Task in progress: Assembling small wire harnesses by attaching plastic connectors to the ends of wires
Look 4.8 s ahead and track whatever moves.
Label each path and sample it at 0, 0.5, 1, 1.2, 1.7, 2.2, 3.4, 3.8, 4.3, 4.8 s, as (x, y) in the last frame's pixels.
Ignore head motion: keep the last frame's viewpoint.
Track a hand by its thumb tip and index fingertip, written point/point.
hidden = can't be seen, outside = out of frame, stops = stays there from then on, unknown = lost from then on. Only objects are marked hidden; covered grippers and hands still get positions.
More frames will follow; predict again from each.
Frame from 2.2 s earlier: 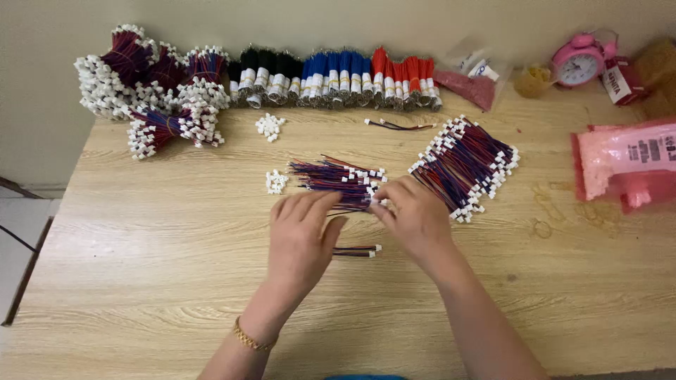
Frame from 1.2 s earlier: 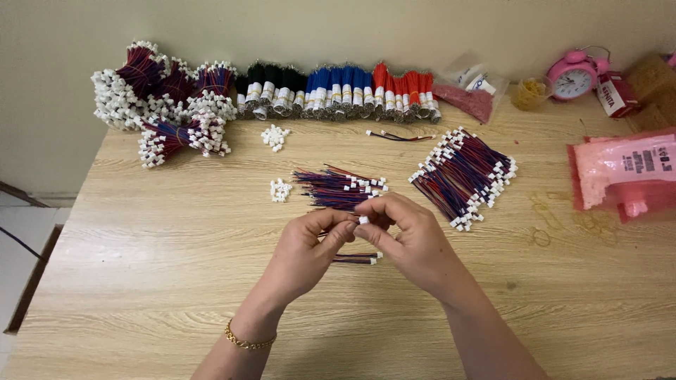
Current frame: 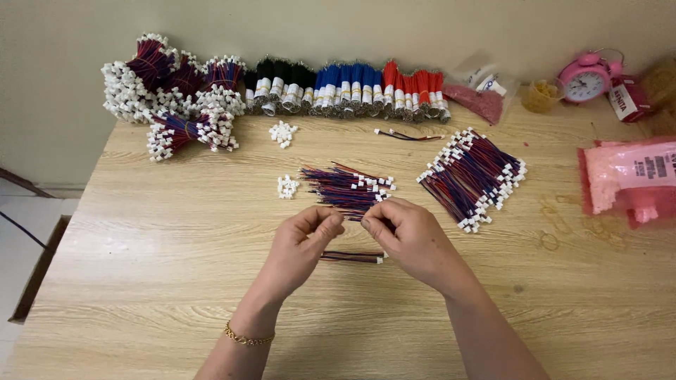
left hand: (339, 218)/(346, 221) (347, 220)/(348, 218) (295, 221)/(295, 214) (285, 205)/(282, 199) (290, 201)/(285, 199) (337, 219)/(340, 211) (338, 219)/(341, 214) (340, 220)/(345, 215) stops

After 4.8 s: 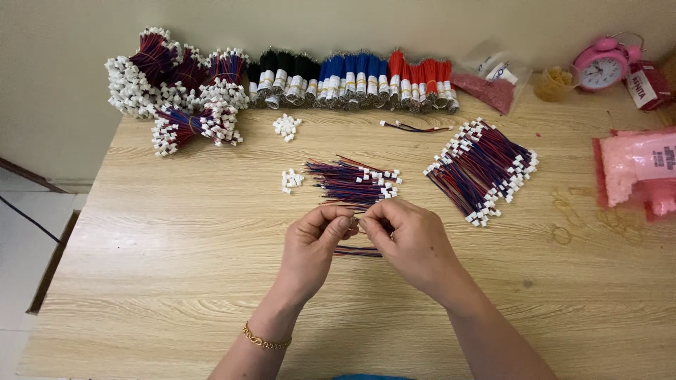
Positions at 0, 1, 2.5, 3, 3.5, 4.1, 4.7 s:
small white plastic connector: (353, 220) (355, 216) hidden hidden (342, 211) stops
left hand: (347, 218)/(352, 213) (345, 215)/(352, 209) (345, 212)/(350, 206) (347, 214)/(353, 208) (335, 207)/(341, 202) (332, 207)/(338, 202) (337, 208)/(343, 205)
right hand: (366, 221)/(367, 225) (365, 217)/(365, 224) (356, 219)/(354, 221) (356, 221)/(358, 226) (348, 228)/(347, 222) (351, 221)/(354, 223) (357, 214)/(360, 218)

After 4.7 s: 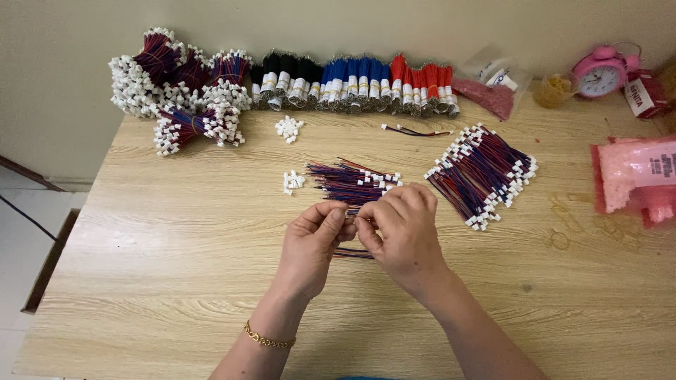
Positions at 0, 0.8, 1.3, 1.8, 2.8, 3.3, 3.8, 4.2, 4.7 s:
red, blue and black wire harness: (353, 215) (352, 219) (359, 245) stops
red, blue and black wire harness: hidden hidden (366, 215) (359, 213) (364, 216) (359, 230) (353, 229) (355, 227) (361, 224)
small white plastic connector: (346, 214) hidden hidden hidden (325, 248) stops
left hand: (339, 210)/(345, 207) (345, 219)/(350, 214) (325, 244)/(329, 244) (341, 221)/(342, 203) (332, 227)/(335, 229) (355, 231)/(356, 232) (353, 230)/(351, 233) (329, 215)/(331, 215) (295, 192)/(290, 188)
right hand: (359, 216)/(363, 219) (356, 224)/(359, 224) (387, 228)/(391, 216) (381, 216)/(381, 211) (389, 225)/(394, 202) (366, 232)/(364, 232) (358, 230)/(353, 230) (360, 230)/(359, 233) (364, 225)/(362, 229)

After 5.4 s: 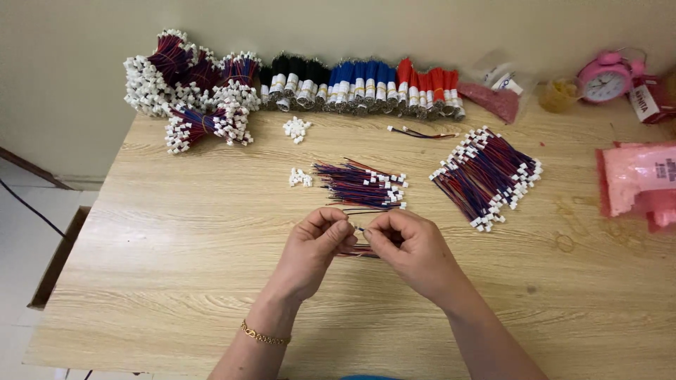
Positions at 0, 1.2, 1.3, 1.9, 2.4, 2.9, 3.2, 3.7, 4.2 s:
left hand: (345, 223)/(344, 218) (357, 226)/(359, 227) (359, 224)/(361, 226) (354, 224)/(357, 226) (347, 222)/(352, 215) (345, 223)/(349, 215) (348, 224)/(350, 213) (346, 223)/(348, 207) (350, 228)/(357, 217)

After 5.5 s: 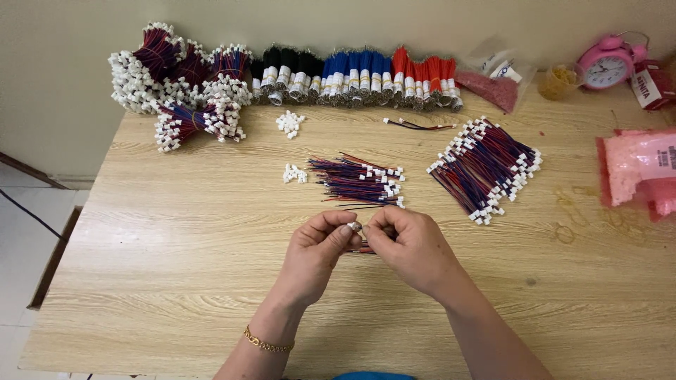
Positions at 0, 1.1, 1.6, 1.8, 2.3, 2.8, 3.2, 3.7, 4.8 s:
red, blue and black wire harness: (362, 206) (362, 206) (362, 206) (362, 206) (362, 206) (362, 206) (373, 206) (380, 206) (360, 219)
left hand: (349, 228)/(354, 218) (356, 231)/(360, 222) (341, 220)/(347, 210) (344, 221)/(349, 211) (347, 223)/(353, 214) (344, 228)/(349, 221) (330, 239)/(333, 232) (376, 212)/(375, 188) (355, 221)/(359, 225)
right hand: (367, 234)/(371, 243) (364, 232)/(370, 240) (353, 230)/(351, 230) (356, 231)/(359, 234) (368, 225)/(373, 231) (368, 225)/(365, 224) (395, 218)/(399, 206) (391, 217)/(394, 205) (366, 219)/(364, 221)

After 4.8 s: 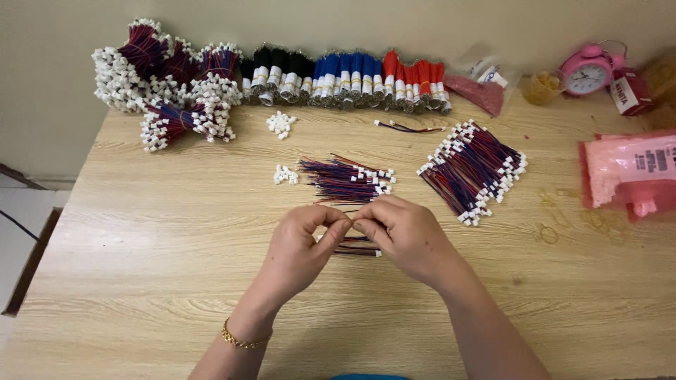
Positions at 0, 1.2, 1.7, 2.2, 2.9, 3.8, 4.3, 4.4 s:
left hand: (348, 223)/(352, 227) (304, 197)/(302, 192) (293, 183)/(287, 180) (335, 220)/(334, 208) (333, 226)/(335, 217) (329, 220)/(335, 209) (331, 221)/(341, 213) (331, 221)/(341, 213)

